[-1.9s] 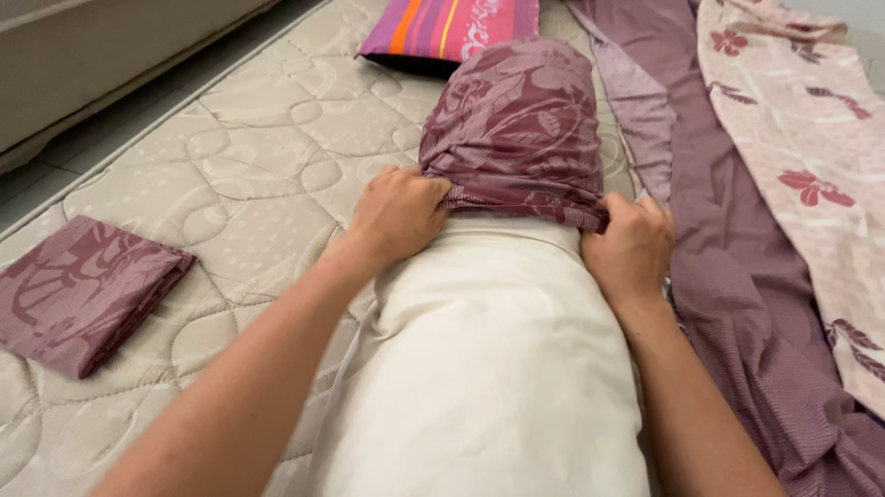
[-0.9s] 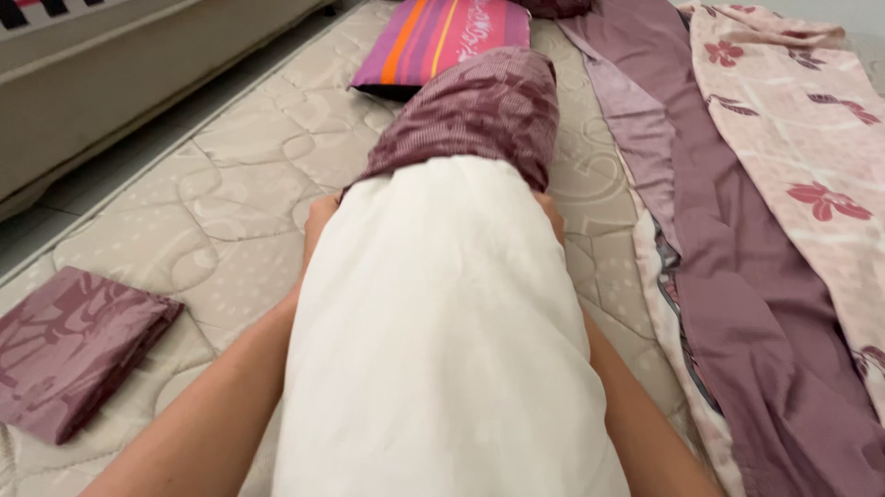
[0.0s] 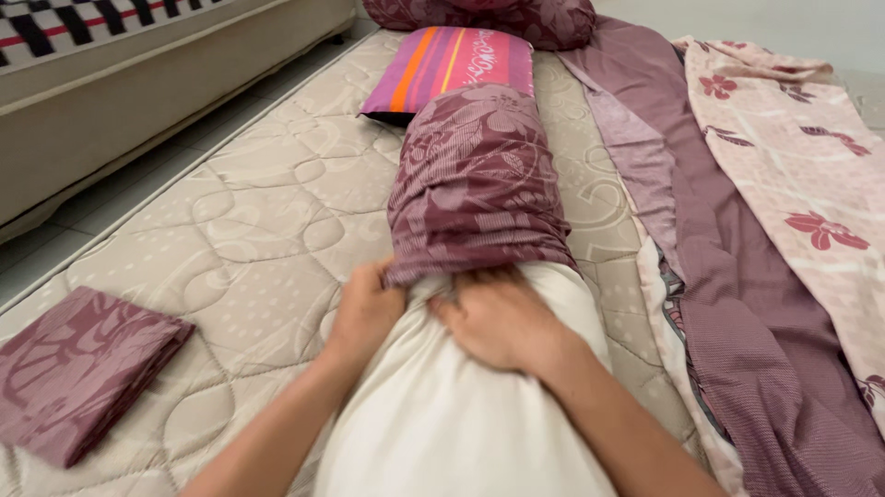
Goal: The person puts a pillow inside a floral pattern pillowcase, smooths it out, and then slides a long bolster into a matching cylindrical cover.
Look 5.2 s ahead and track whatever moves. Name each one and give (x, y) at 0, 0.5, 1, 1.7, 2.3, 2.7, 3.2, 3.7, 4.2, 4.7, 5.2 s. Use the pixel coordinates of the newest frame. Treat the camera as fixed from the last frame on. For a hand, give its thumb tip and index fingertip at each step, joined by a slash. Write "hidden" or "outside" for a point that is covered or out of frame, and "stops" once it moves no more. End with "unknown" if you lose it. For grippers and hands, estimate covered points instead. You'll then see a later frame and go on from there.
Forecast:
white bolster pillow: (463, 393) (523, 472) (525, 470) (451, 370) (418, 362) (418, 382) (427, 427) (406, 404) (440, 382) (428, 393) (456, 436)
purple floral bolster cover: (477, 182) (466, 251) (457, 234) (467, 124) (453, 133) (450, 152) (444, 184) (429, 161) (419, 155) (418, 143) (395, 182)
left hand: (403, 282)/(422, 262) (463, 433)/(437, 387) (453, 392)/(429, 377) (393, 305)/(397, 306) (366, 218)/(350, 190) (374, 255)/(376, 245) (369, 323)/(385, 303) (382, 296)/(379, 311) (354, 315)/(365, 319) (369, 210)/(379, 189) (426, 319)/(426, 310)
right hand: (436, 307)/(458, 262) (487, 329)/(481, 296) (566, 326)/(560, 320) (411, 252)/(421, 214) (418, 301)/(409, 237) (421, 295)/(423, 263) (418, 302)/(419, 289) (481, 314)/(472, 313) (458, 280)/(468, 260) (408, 316)/(413, 234) (418, 283)/(418, 269)

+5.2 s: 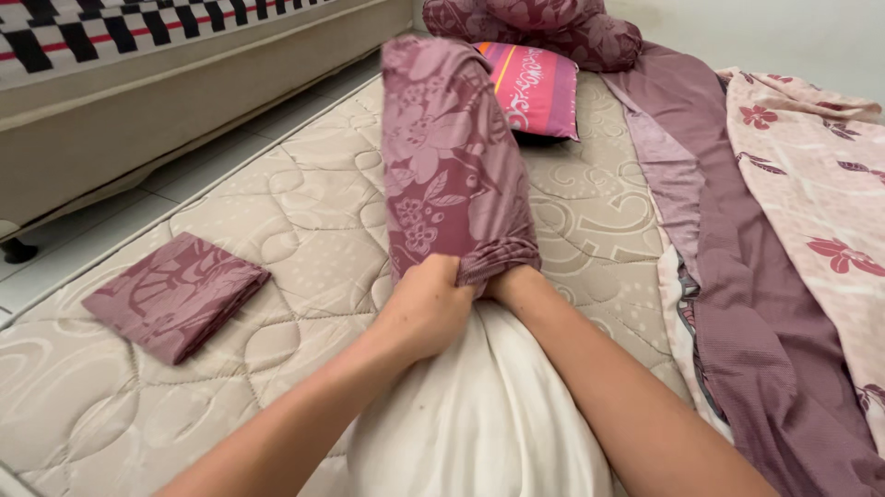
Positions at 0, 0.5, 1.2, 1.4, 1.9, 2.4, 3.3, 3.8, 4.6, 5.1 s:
white bolster pillow: (477, 400) (484, 405) (533, 341) (529, 340) (468, 358) (461, 375) (505, 378) (491, 355) (445, 366) (473, 370)
purple floral bolster cover: (454, 166) (435, 176) (460, 135) (488, 100) (421, 158) (420, 174) (424, 188) (435, 158) (397, 146) (361, 179)
left hand: (468, 280)/(467, 276) (436, 301)/(427, 297) (503, 229)/(497, 213) (508, 245)/(507, 226) (359, 285)/(346, 272) (341, 305)/(350, 255) (392, 335)/(369, 261) (436, 274)/(393, 219) (350, 262)/(352, 216) (374, 369)/(374, 296)
right hand: (457, 262)/(457, 252) (509, 308)/(495, 282) (582, 223)/(571, 220) (541, 215)/(559, 237) (399, 316)/(394, 234) (413, 295)/(421, 288) (519, 292)/(517, 278) (511, 256)/(504, 242) (415, 330)/(407, 258) (427, 286)/(432, 285)

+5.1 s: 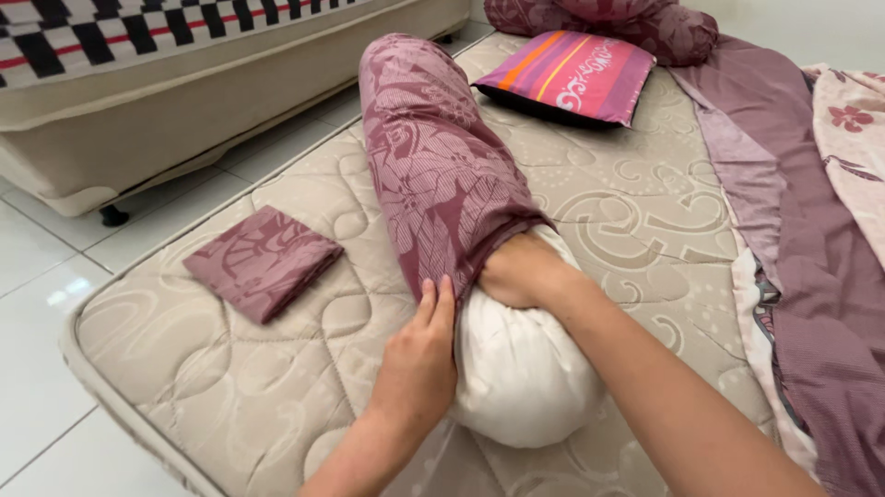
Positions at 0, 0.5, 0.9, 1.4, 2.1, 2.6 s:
white bolster pillow: (523, 359) (523, 349) (505, 348) (502, 375) (551, 400) (564, 389)
purple floral bolster cover: (436, 166) (438, 174) (441, 170) (430, 173) (439, 202) (439, 203)
left hand: (432, 346)/(437, 277) (424, 314)/(406, 266) (452, 279)/(448, 273) (420, 310)/(401, 281) (482, 386)/(486, 317) (484, 413)/(484, 317)
right hand: (485, 274)/(488, 274) (547, 280)/(549, 246) (532, 282)/(520, 281) (481, 322)/(483, 277) (493, 324)/(503, 263) (592, 351)/(594, 296)

